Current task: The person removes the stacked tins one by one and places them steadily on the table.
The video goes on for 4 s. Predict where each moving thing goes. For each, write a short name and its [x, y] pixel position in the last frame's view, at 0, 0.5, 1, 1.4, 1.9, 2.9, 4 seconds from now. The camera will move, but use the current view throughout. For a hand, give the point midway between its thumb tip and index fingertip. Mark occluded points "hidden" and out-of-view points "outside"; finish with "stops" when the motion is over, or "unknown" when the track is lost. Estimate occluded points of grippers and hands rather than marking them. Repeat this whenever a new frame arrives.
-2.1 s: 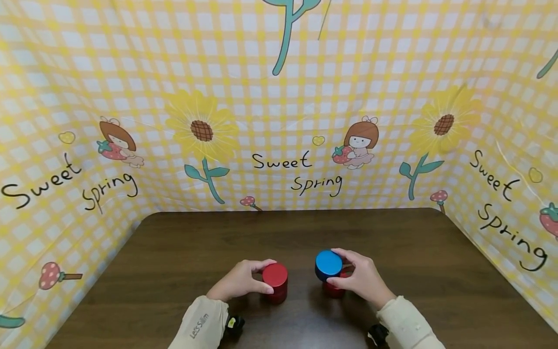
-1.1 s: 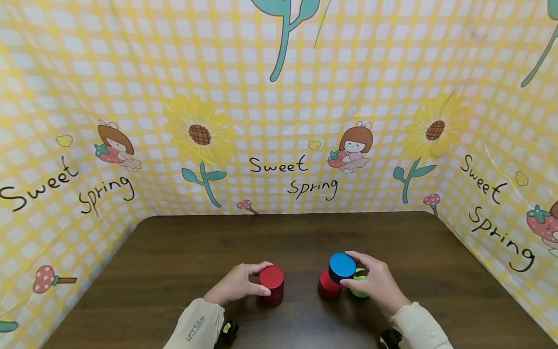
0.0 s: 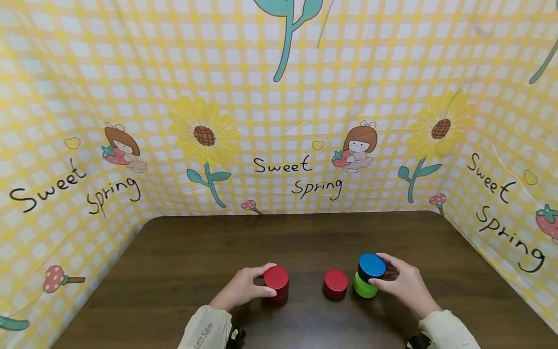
blue round tin: [371, 269] [382, 267] [393, 268] [397, 274] [399, 273] [393, 282] [396, 284]
right hand: [361, 265] [372, 264] [384, 266] [387, 271] [390, 270] [384, 278] [387, 280]

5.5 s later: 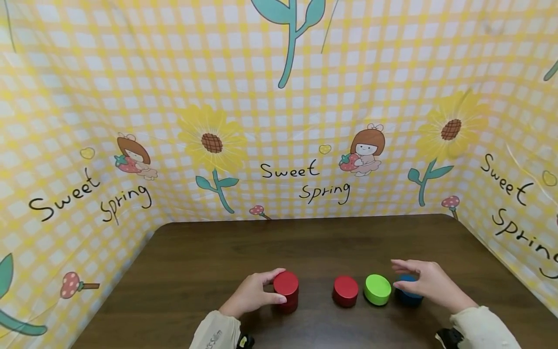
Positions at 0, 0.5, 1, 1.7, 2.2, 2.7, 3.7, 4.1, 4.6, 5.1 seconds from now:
red round tin: [286, 285] [286, 285] [286, 285] [286, 285] [285, 285] [285, 284] [287, 284] [290, 282] [301, 280] [318, 278]
left hand: [278, 282] [276, 285] [275, 288] [277, 293] [278, 296] [278, 297] [278, 299] [278, 297] stops
right hand: [380, 271] [345, 267] [319, 274] [287, 279] [278, 283] [273, 283] [273, 283] [277, 281] [286, 279] [304, 277]

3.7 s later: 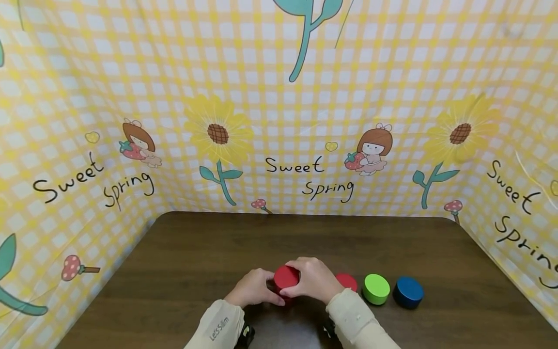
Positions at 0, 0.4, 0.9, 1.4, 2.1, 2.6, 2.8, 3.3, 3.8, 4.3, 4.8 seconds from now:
red round tin: [287, 279] [290, 278] [301, 276] [318, 275] [337, 275] [357, 272] [362, 273] [370, 273] [380, 272] [390, 274] [407, 275]
right hand: [274, 277] [277, 276] [287, 274] [304, 273] [322, 273] [344, 269] [349, 270] [357, 271] [365, 271] [375, 271] [390, 273]

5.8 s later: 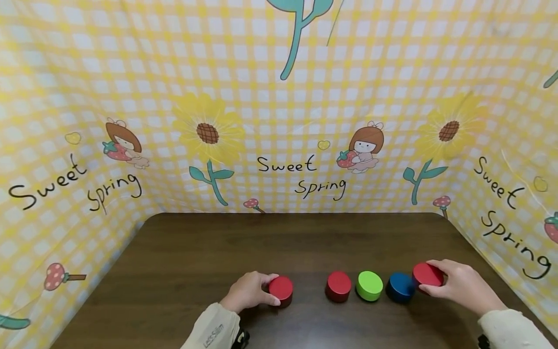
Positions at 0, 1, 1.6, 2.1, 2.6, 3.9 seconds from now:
red round tin: [281, 290] [281, 291] [280, 290] [281, 291] [282, 287] [307, 286]
left hand: [272, 288] [271, 287] [272, 287] [272, 287] [274, 283] [297, 281]

